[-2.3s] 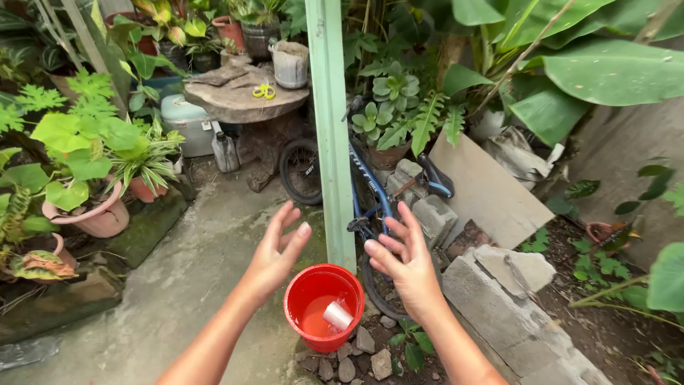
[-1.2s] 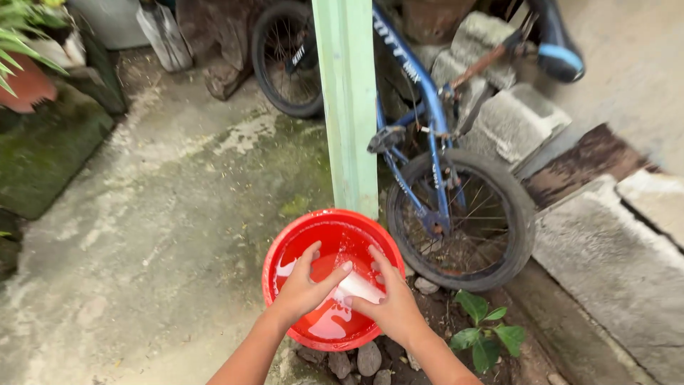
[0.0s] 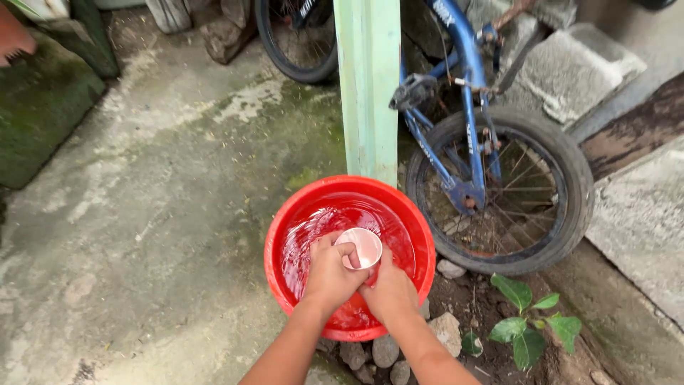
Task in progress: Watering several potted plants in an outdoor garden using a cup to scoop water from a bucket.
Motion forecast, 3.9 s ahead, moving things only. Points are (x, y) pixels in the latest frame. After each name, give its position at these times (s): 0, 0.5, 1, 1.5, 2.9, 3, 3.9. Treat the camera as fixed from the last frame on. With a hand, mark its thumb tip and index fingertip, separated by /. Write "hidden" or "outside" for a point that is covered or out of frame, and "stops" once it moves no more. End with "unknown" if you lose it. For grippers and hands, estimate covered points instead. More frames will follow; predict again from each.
pale pink plastic cup: (359, 251) (358, 155) hidden hidden hidden hidden hidden
left hand: (367, 273)/(354, 269) (375, 200)/(332, 112) unknown
right hand: (362, 287)/(383, 246) (353, 214)/(386, 152) unknown

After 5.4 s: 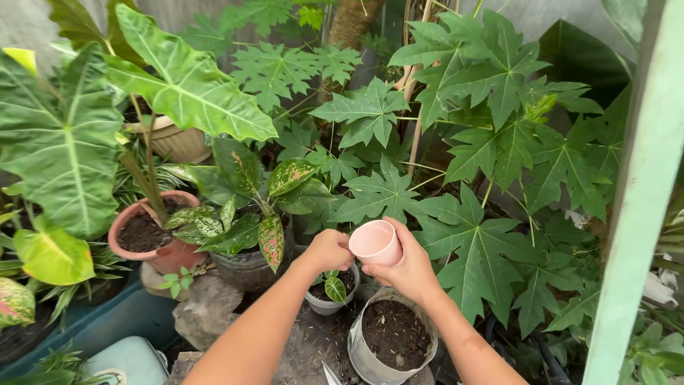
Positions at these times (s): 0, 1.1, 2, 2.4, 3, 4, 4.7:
pale pink plastic cup: (377, 245) (367, 252) (367, 247) (353, 241) (318, 252) (315, 224) (302, 176)
left hand: (350, 255)/(355, 254) (343, 257)/(343, 244) (359, 270)/(350, 226) (356, 267)/(338, 222) (324, 280)/(312, 227) (328, 241)/(297, 202) (267, 186)/(268, 165)
right hand: (365, 271)/(387, 219) (365, 281)/(368, 226) (362, 265)/(372, 222) (351, 254)/(360, 215) (341, 245)/(335, 235) (327, 250)/(325, 215) (287, 198)/(313, 156)

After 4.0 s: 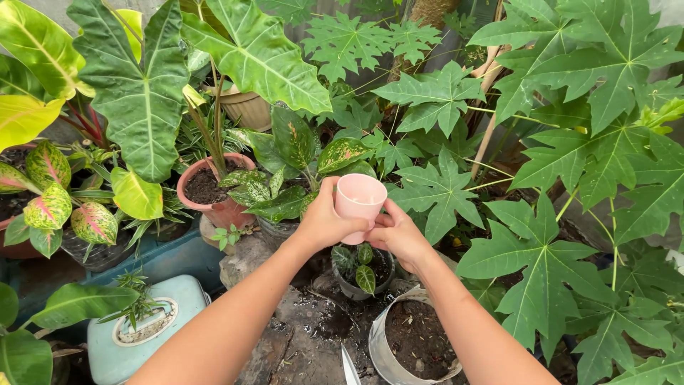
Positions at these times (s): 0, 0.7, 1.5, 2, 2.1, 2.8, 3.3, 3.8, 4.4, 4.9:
pale pink plastic cup: (358, 205) (352, 152) (332, 162) (336, 162) (338, 163) (334, 178) (309, 171) (330, 157) (316, 152) (314, 154)
left hand: (368, 225)/(343, 180) (317, 160)/(322, 138) (288, 204)/(292, 199) (286, 205)/(292, 205) (291, 196)/(300, 197) (310, 179)/(311, 185) (300, 182)/(299, 185) (317, 149)/(313, 169) (318, 167)/(320, 169) (315, 176)/(319, 179)
right hand: (367, 235)/(370, 198) (333, 174)/(367, 134) (316, 182)/(344, 143) (317, 178)/(346, 144) (319, 180)/(350, 145) (322, 202)/(344, 156) (300, 194)/(318, 151) (317, 175)/(344, 138) (313, 176)/(332, 138) (320, 182)/(318, 131)

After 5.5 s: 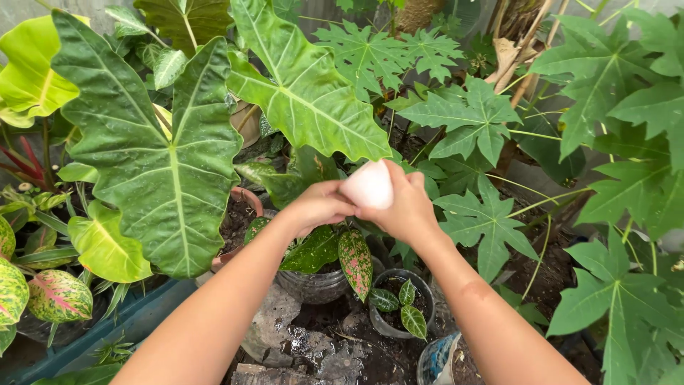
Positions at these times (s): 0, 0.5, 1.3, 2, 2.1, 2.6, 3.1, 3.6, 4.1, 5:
pale pink plastic cup: (369, 187) (400, 203) (639, 334) hidden hidden hidden hidden outside outside outside
left hand: (356, 212)/(359, 196) (392, 227)/(401, 176) outside/(635, 283) unknown
right hand: (359, 217)/(386, 159) (393, 228)/(410, 180) (626, 382)/(650, 288) unknown

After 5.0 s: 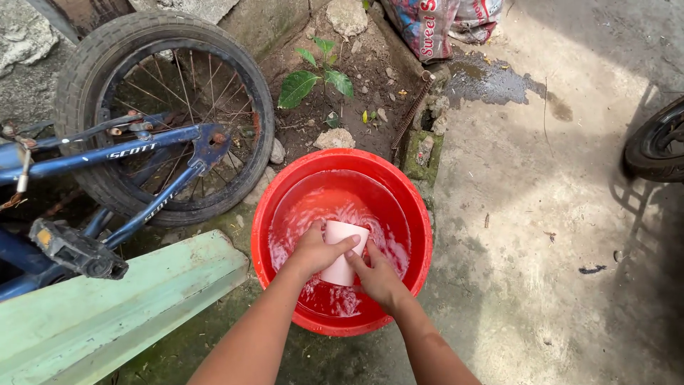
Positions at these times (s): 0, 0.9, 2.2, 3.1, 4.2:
left hand: (357, 240)/(318, 221) (357, 259)/(334, 233) unknown
right hand: (348, 249)/(358, 238) (339, 272)/(358, 238) unknown

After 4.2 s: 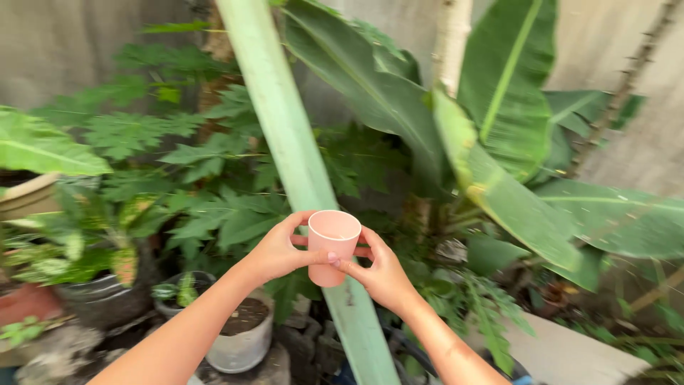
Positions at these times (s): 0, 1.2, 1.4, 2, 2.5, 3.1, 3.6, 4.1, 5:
pale pink plastic cup: (331, 246) (95, 205) (100, 208) (98, 200) (107, 215) (123, 219) (151, 219) (146, 234) (49, 225)
left hand: (331, 256)/(321, 215) (92, 212)/(86, 185) (96, 213)/(89, 190) (78, 215)/(81, 204) (110, 237)/(114, 237) (124, 243)/(137, 233) (139, 218)/(145, 235) (143, 254)/(148, 254) (45, 232)/(64, 236)
right hand: (332, 257)/(347, 225) (77, 228)/(105, 175) (80, 222)/(108, 180) (84, 209)/(101, 176) (95, 227)/(108, 193) (107, 228)/(124, 197) (131, 224)/(158, 197) (131, 244)/(144, 215) (30, 235)/(50, 201)

